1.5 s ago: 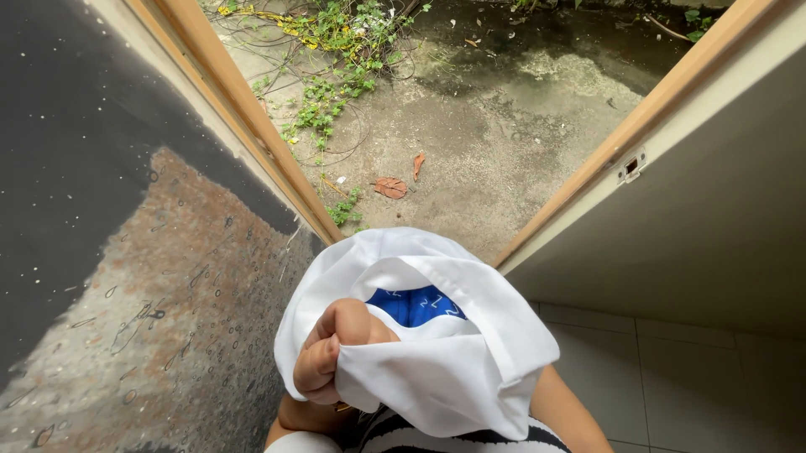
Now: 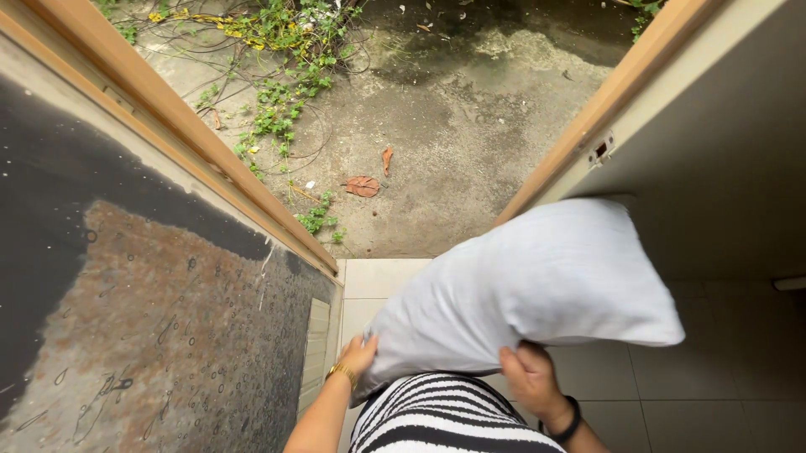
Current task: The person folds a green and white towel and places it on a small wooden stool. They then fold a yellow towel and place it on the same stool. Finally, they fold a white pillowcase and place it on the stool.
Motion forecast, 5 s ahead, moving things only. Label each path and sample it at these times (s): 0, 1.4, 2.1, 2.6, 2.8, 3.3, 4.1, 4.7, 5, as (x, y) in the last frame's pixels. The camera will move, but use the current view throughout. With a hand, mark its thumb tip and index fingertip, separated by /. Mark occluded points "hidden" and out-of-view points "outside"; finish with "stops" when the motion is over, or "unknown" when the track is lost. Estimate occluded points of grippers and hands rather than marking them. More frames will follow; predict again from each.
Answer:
white pillowcase: (510, 292) (441, 274) (457, 268) (458, 272) (457, 278) (457, 286) (433, 285) (418, 280) (427, 283)
left hand: (379, 336)/(362, 336) (519, 390)/(488, 372) (500, 376)/(475, 367) (477, 330)/(475, 333) (477, 343)/(454, 317) (477, 374)/(467, 357) (462, 345)/(484, 342) (482, 349)/(478, 357) (457, 332)/(463, 338)
right hand: (500, 355)/(513, 372) (468, 313)/(487, 315) (490, 312)/(487, 321) (509, 321)/(496, 324) (499, 334)/(483, 337) (495, 336)/(481, 341) (488, 325)/(476, 328) (481, 296)/(491, 304) (497, 280)/(482, 278)

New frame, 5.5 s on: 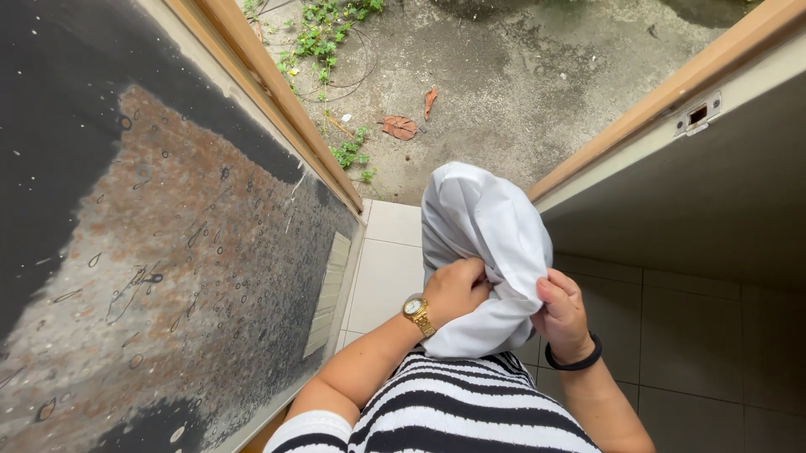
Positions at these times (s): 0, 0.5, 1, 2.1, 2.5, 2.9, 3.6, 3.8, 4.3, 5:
white pillowcase: (489, 249) (504, 261) (509, 282) (605, 399) outside outside outside outside outside outside
blue patterned pillow: hidden (530, 310) (536, 316) hidden hidden hidden outside outside outside outside
left hand: (488, 284)/(479, 275) (472, 289)/(470, 266) (490, 337)/(477, 334) outside outside outside (685, 440)/outside (689, 430)/outside outside outside
right hand: (547, 283)/(525, 269) (604, 320)/(580, 303) (662, 352)/(642, 345) outside outside outside outside outside outside outside

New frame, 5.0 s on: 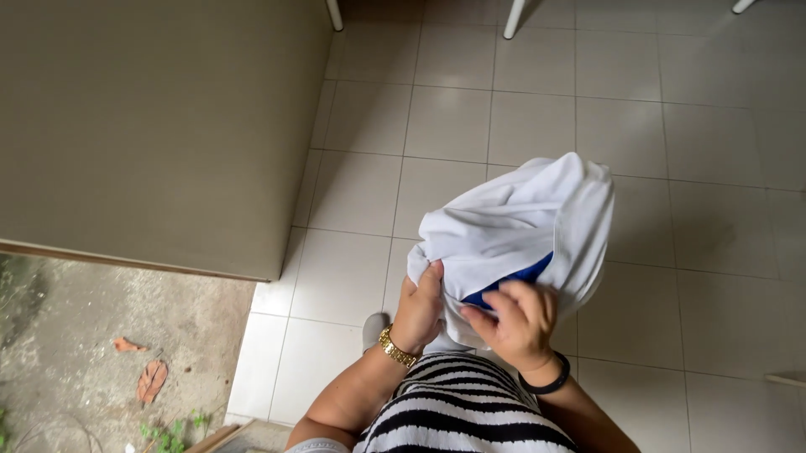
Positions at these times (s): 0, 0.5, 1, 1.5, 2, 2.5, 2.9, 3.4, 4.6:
white pillowcase: (516, 239) (499, 264) (533, 260) (497, 243) (559, 239) (503, 221) (456, 257) (437, 265) (459, 219)
blue patterned pillow: (510, 282) (503, 327) (473, 314) (441, 315) (509, 273) (485, 277) (521, 308) (514, 301) (447, 288)
left hand: (441, 266)/(453, 251) (431, 260)/(442, 265) (423, 264)/(412, 251) (447, 193)/(440, 191) (492, 343)/(500, 291) (418, 281)/(423, 274) (484, 349)/(482, 340) (483, 360)/(463, 353) (391, 295)/(385, 280)
right hand: (470, 301)/(503, 310) (476, 325)/(491, 313) (502, 351)/(525, 348) (488, 382)/(502, 375) (502, 323)/(520, 318) (576, 274)/(590, 273) (570, 227)/(570, 207) (563, 214)/(549, 205) (526, 209)/(528, 179)

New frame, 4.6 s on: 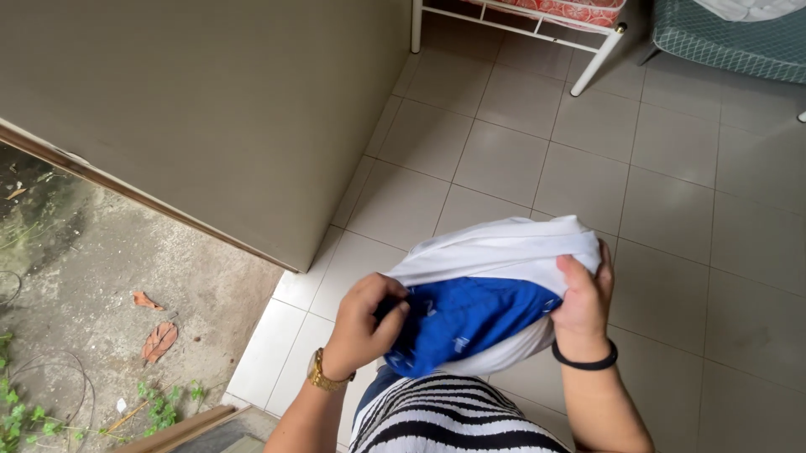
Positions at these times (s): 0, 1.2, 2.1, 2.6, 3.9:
white pillowcase: (491, 254) (418, 291) (435, 251) (464, 227) (605, 40)
blue patterned pillow: (466, 320) (356, 347) (431, 298) (443, 268) (563, 36)
left hand: (411, 315)/(408, 299) (441, 362)/(425, 362) (450, 350)/(429, 345) (473, 319)/(449, 307) (514, 20)/(517, 12)
right hand: (560, 258)/(568, 228) (491, 281)/(485, 252) (505, 266)/(506, 258) (511, 340)/(499, 270) (629, 60)/(647, 35)

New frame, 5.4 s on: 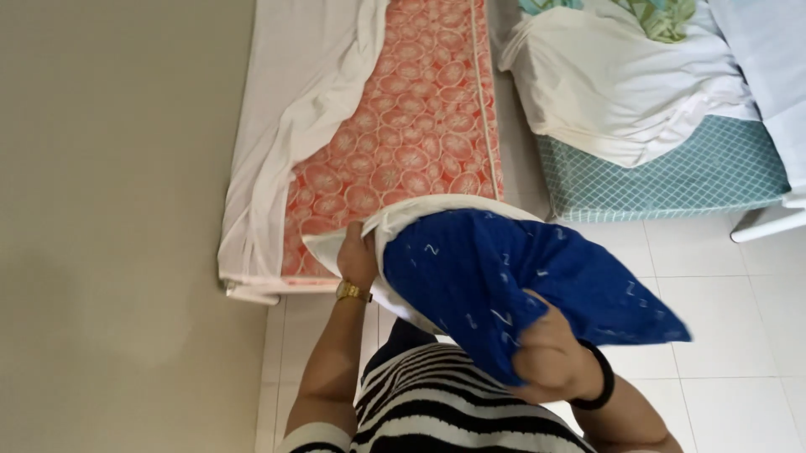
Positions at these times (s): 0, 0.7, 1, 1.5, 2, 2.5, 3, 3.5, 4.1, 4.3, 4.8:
white pillowcase: (384, 233) (382, 204) (418, 173) (419, 162) (387, 187) (392, 170) (386, 167) (392, 162) (382, 200) (392, 217) (388, 191)
blue patterned pillow: (510, 283) (485, 244) (532, 222) (490, 234) (457, 207) (467, 208) (468, 204) (462, 244) (465, 211) (473, 239) (452, 269)
left hand: (372, 232)/(366, 229) (436, 198)/(434, 196) (450, 195)/(452, 193) (475, 189)/(458, 167) (378, 186)/(371, 189) (461, 177)/(458, 182) (466, 173)/(462, 178) (453, 200)/(449, 186) (374, 248)/(369, 244) (392, 281)/(389, 278) (395, 242)/(381, 227)
right hand: (500, 374)/(516, 365) (534, 231)/(536, 226) (580, 182)/(562, 187) (501, 202)/(503, 190) (498, 257)/(498, 246) (491, 262)/(481, 245) (508, 247)/(506, 227) (457, 227)/(469, 225) (473, 258)/(473, 255) (472, 260)/(474, 255) (455, 243)/(465, 231)

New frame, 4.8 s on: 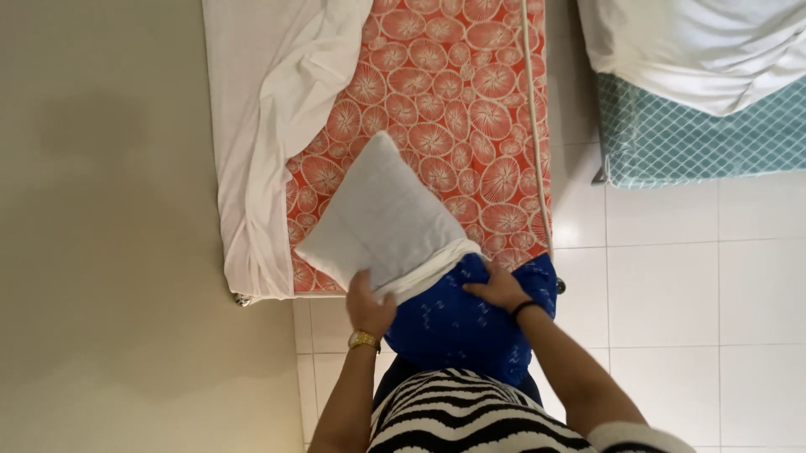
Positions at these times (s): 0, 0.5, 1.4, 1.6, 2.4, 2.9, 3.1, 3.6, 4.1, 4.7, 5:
white pillowcase: (382, 224) (379, 223) (381, 240) (376, 217) (368, 267) (359, 234) (358, 233) (364, 233) (399, 243) (324, 226) (186, 212)
blue patterned pillow: (460, 317) (476, 304) (500, 318) (481, 305) (465, 326) (489, 298) (483, 305) (488, 304) (508, 304) (497, 285) (481, 214)
left hand: (392, 293)/(375, 272) (362, 252)/(365, 241) (418, 277)/(420, 252) (357, 235)/(360, 221) (352, 325)/(331, 307) (399, 258)/(395, 238) (344, 243)/(342, 236) (364, 230)/(359, 220) (409, 267)/(400, 252) (247, 222)/(225, 212) (111, 265)/(86, 257)
right hand: (464, 289)/(476, 262) (471, 349)/(474, 339) (455, 306)/(462, 286) (438, 316)/(442, 304) (474, 264)/(495, 242) (433, 313)/(449, 305) (448, 359)/(456, 351) (477, 375)/(479, 365) (464, 328)/(474, 283) (530, 309)/(532, 282) (536, 198)/(545, 172)

